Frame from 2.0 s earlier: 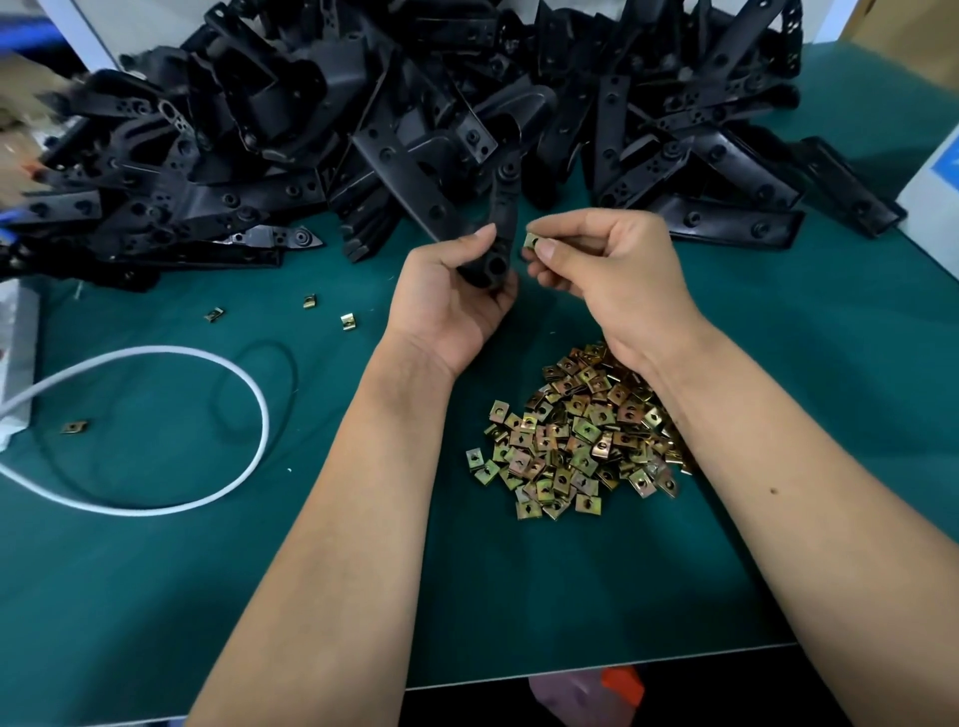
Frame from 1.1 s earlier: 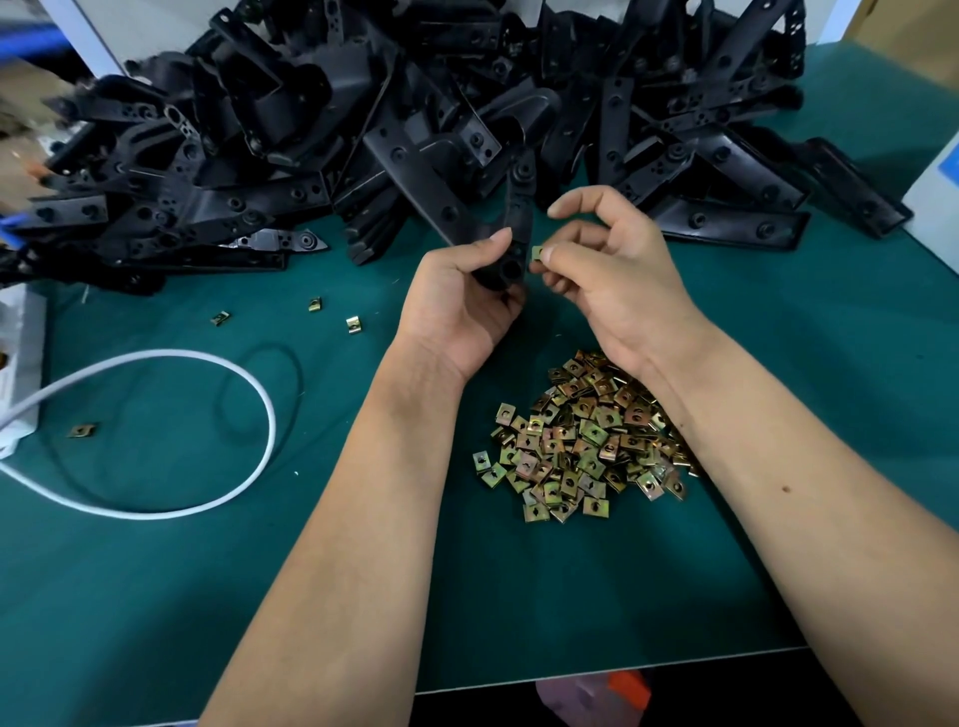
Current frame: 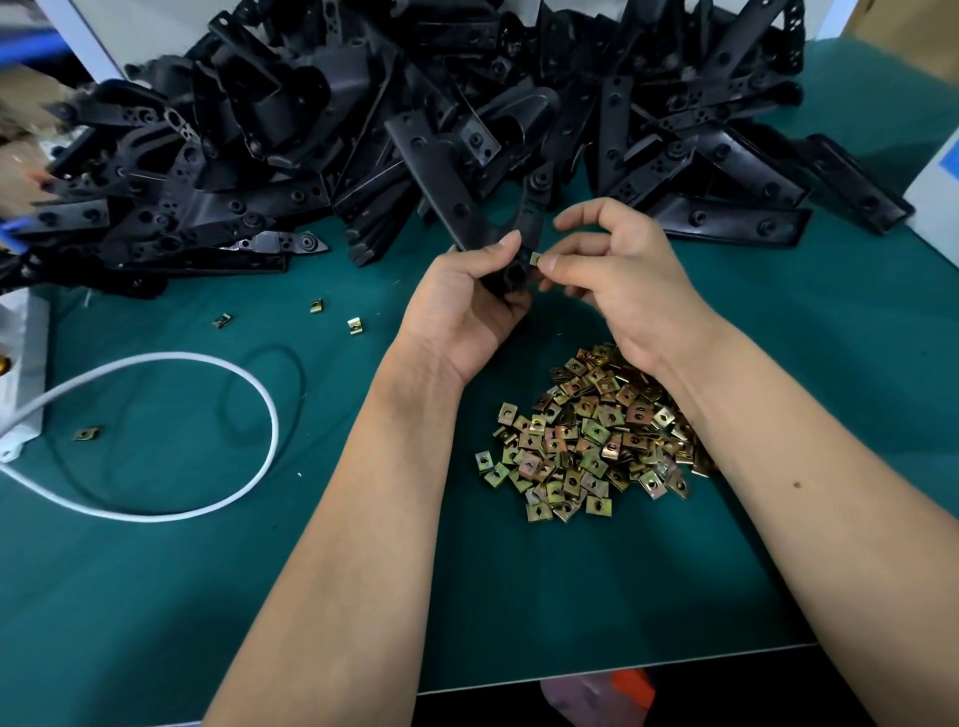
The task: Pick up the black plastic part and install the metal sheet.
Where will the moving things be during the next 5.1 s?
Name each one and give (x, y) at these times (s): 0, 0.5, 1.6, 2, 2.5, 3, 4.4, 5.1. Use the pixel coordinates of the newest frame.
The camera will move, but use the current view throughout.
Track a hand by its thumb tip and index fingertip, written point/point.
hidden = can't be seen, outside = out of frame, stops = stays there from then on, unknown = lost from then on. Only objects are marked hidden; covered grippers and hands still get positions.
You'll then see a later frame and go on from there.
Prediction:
black plastic angled bracket: (469, 219) (464, 211) (397, 224) (384, 230) (388, 225) (462, 221) (473, 226) (504, 245)
small brass metal clip: (535, 259) (533, 241) (474, 236) (463, 241) (465, 248) (507, 270) (521, 278) (471, 303)
small silvery metal clip: (484, 462) (484, 462) (484, 462) (481, 463) (514, 263) (547, 224) (543, 232) (520, 300)
left hand: (528, 252)/(527, 243) (518, 234)/(518, 225) (457, 233)/(446, 221) (452, 234)/(453, 228) (461, 219)/(463, 224) (514, 235)/(523, 236) (528, 244)/(526, 244) (485, 280)/(492, 269)
right hand: (541, 268)/(555, 231) (535, 253)/(535, 252) (500, 428)/(490, 410) (469, 468)/(456, 435) (514, 270)/(515, 268) (556, 225)/(546, 245) (548, 230)/(551, 264) (510, 324)/(512, 272)

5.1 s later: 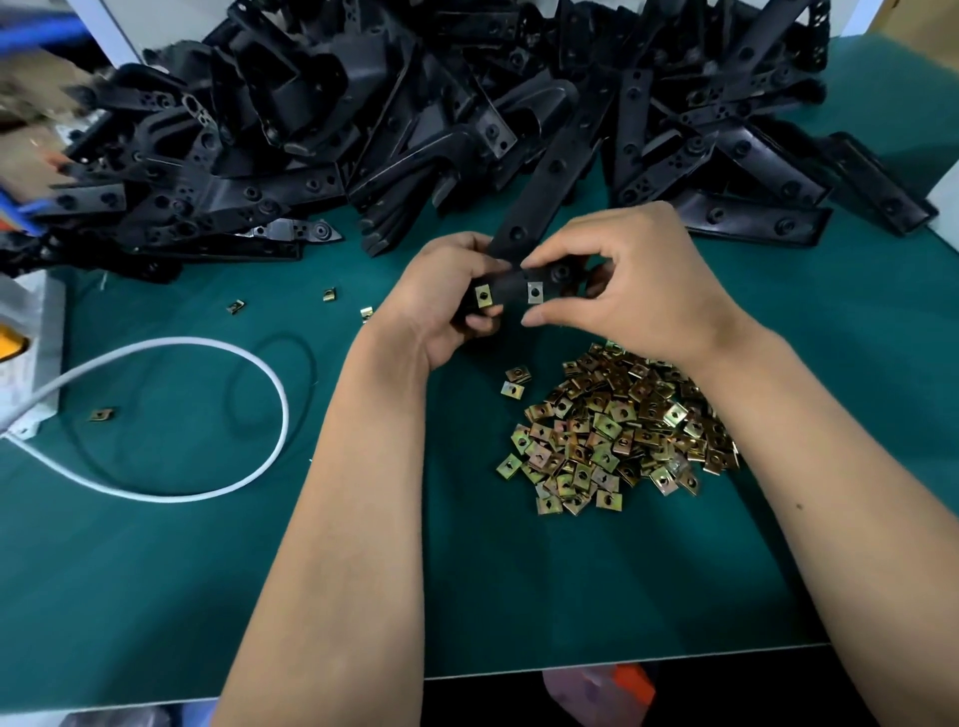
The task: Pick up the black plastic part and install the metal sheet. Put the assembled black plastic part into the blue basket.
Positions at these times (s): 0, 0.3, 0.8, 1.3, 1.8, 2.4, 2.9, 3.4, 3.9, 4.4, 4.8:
black plastic angled bracket: (520, 237) (519, 245) (522, 248) (523, 247) (761, 165) outside hidden hidden hidden hidden hidden
small brass metal clip: (484, 295) (482, 302) (487, 300) (491, 303) (715, 261) hidden hidden hidden hidden hidden hidden
small silvery metal clip: (535, 292) (533, 296) (536, 296) (542, 299) (777, 251) hidden hidden hidden hidden hidden hidden
black plastic angled bracket: (718, 214) (718, 214) (718, 214) (718, 214) (718, 214) (718, 214) (718, 214) (718, 214) (603, 214) (530, 138) (509, 211)
left hand: (499, 272)/(507, 261) (499, 282)/(507, 268) (498, 286)/(509, 271) (501, 289)/(508, 272) (719, 220)/(738, 209) outside outside (896, 264)/(910, 238) (518, 251)/(515, 238) (444, 164)/(489, 194) (529, 202)/(508, 160)
right hand: (524, 317)/(527, 265) (525, 314)/(523, 273) (520, 316)/(536, 294) (529, 316)/(523, 290) (788, 297)/(796, 195) outside outside (893, 291)/(883, 287) (571, 258)/(584, 178) (583, 89)/(547, 98) (529, 244)/(522, 211)

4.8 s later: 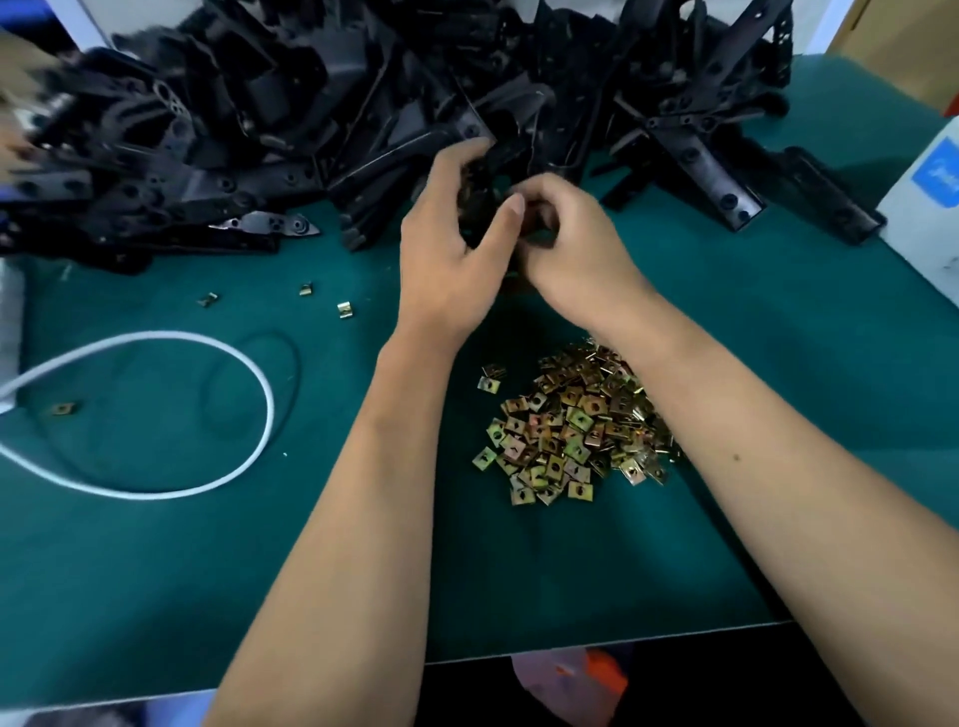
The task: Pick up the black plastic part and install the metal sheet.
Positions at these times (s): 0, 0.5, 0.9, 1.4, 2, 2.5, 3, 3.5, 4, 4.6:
black plastic angled bracket: (487, 210) (378, 269) (375, 274) (373, 256) (376, 249) (382, 250) (334, 283) (373, 258) (416, 250) (416, 247)
small brass metal clip: hidden (498, 371) (526, 250) (513, 258) (505, 267) (513, 274) (453, 258) (490, 272) (531, 291) (532, 294)
left hand: (506, 201)/(486, 159) (461, 219)/(446, 200) (437, 200)/(451, 209) (444, 196)/(451, 194) (437, 198)/(454, 190) (455, 213)/(465, 192) (377, 226)/(389, 200) (431, 210)/(455, 199) (492, 219)/(512, 205) (494, 218)/(512, 203)
right hand: (506, 243)/(500, 210) (484, 400)/(485, 386) (529, 265)/(512, 253) (521, 263)/(515, 251) (509, 273)/(513, 264) (508, 278)/(512, 233) (503, 408)/(491, 388) (531, 243)/(538, 244) (548, 208)/(554, 253) (548, 210)/(555, 258)

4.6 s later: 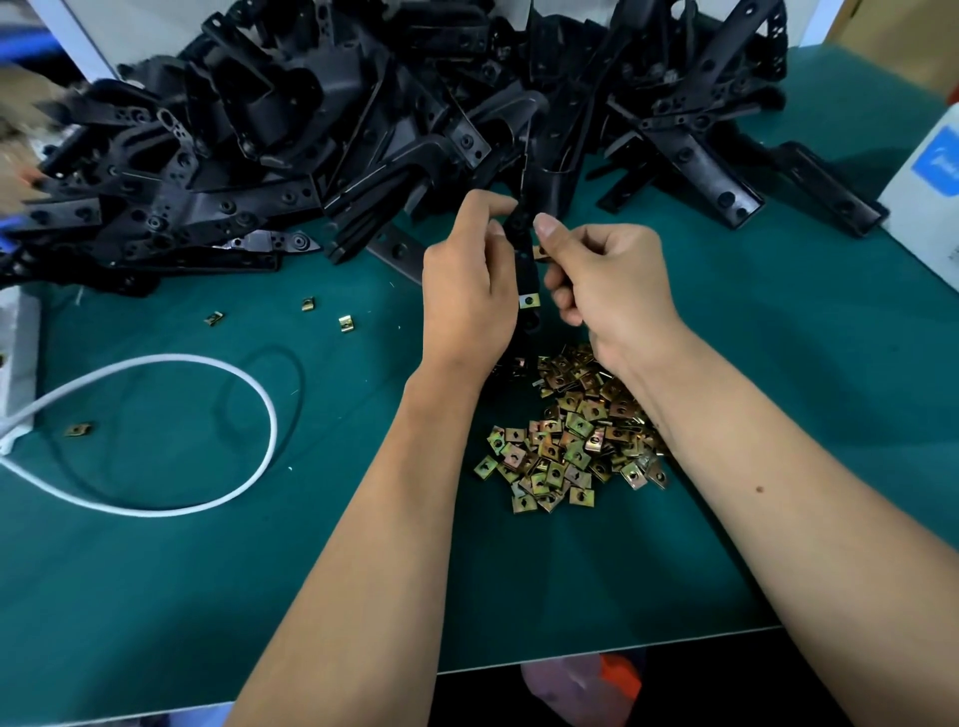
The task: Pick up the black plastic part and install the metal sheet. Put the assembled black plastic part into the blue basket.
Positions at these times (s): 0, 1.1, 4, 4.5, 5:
black plastic angled bracket: (414, 259) (410, 261) outside hidden hidden
small brass metal clip: (541, 252) (522, 256) hidden hidden hidden
left hand: (488, 228)/(505, 212) (486, 229)/(496, 211) outside outside outside
right hand: (540, 218)/(549, 265) (524, 264)/(527, 271) unknown

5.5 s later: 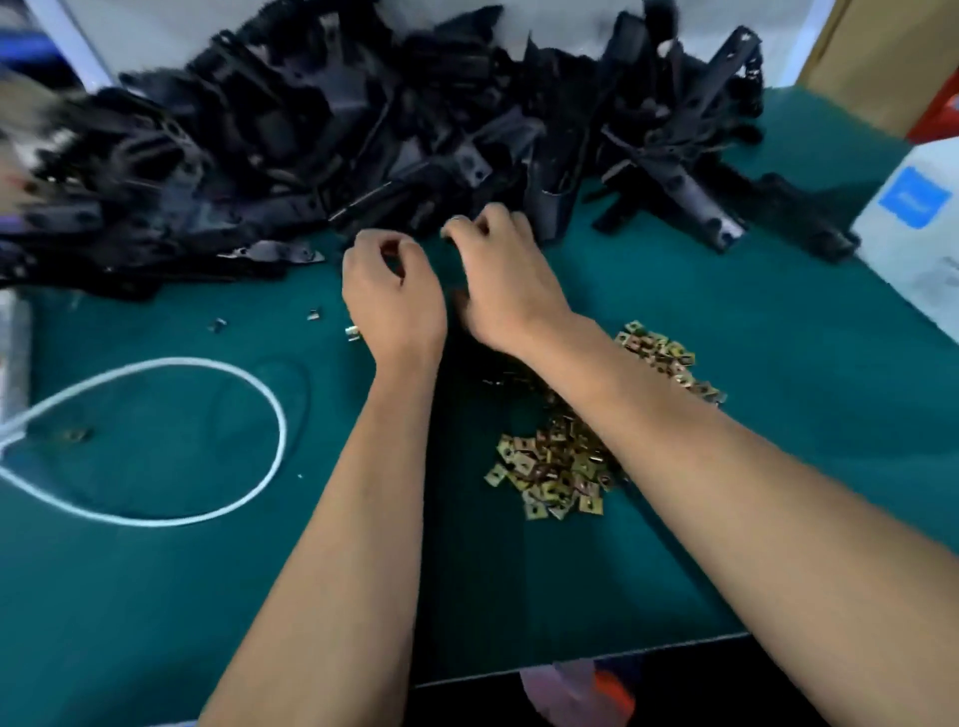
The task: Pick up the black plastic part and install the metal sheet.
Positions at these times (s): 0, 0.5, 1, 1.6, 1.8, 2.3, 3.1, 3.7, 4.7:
black plastic angled bracket: (397, 187) (394, 169) (484, 186) (601, 216) (573, 213) (527, 191) (519, 220) (561, 241) (419, 235)
black plastic angled bracket: hidden hidden (440, 200) (568, 186) (552, 181) (519, 182) (517, 178) (406, 212) (377, 278)
left hand: (400, 247)/(409, 250) (341, 253)/(344, 250) (401, 216)/(442, 244) (507, 225)/(476, 224) (557, 254)/(515, 204) (516, 243)/(510, 261) (492, 221)/(517, 252) (434, 234)/(428, 242) (489, 252)/(453, 231)
right hand: (472, 294)/(451, 230) (368, 254)/(373, 247) (523, 175)/(516, 185) (714, 231)/(717, 236) (671, 242)/(669, 244) (591, 214)/(583, 191) (545, 265)/(567, 236) (582, 257)/(608, 238) (545, 381)/(558, 367)

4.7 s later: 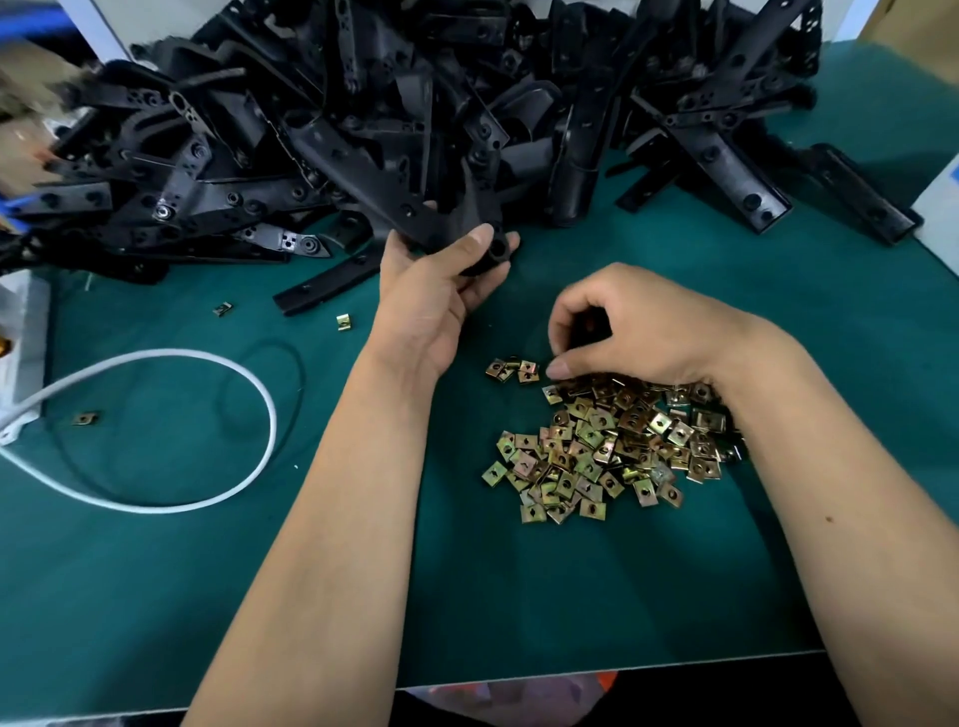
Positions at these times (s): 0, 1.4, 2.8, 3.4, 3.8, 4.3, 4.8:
black plastic angled bracket: (412, 217) (468, 225) (424, 234) (467, 235) (470, 236) (470, 238) (486, 243)
small brass metal clip: hidden (551, 254) (495, 257) (530, 286) (534, 286) (533, 287) (541, 301)
left hand: (490, 234)/(453, 211) (524, 250)/(522, 221) (489, 234)/(465, 231) (528, 246)/(519, 240) (532, 245)/(520, 240) (531, 248)/(522, 244) (545, 265)/(536, 258)
right hand: (547, 372)/(561, 359) (558, 252)/(555, 275) (535, 335)/(542, 333) (559, 253)/(559, 235) (568, 247)/(575, 225) (567, 249)/(578, 221) (563, 257)/(581, 226)

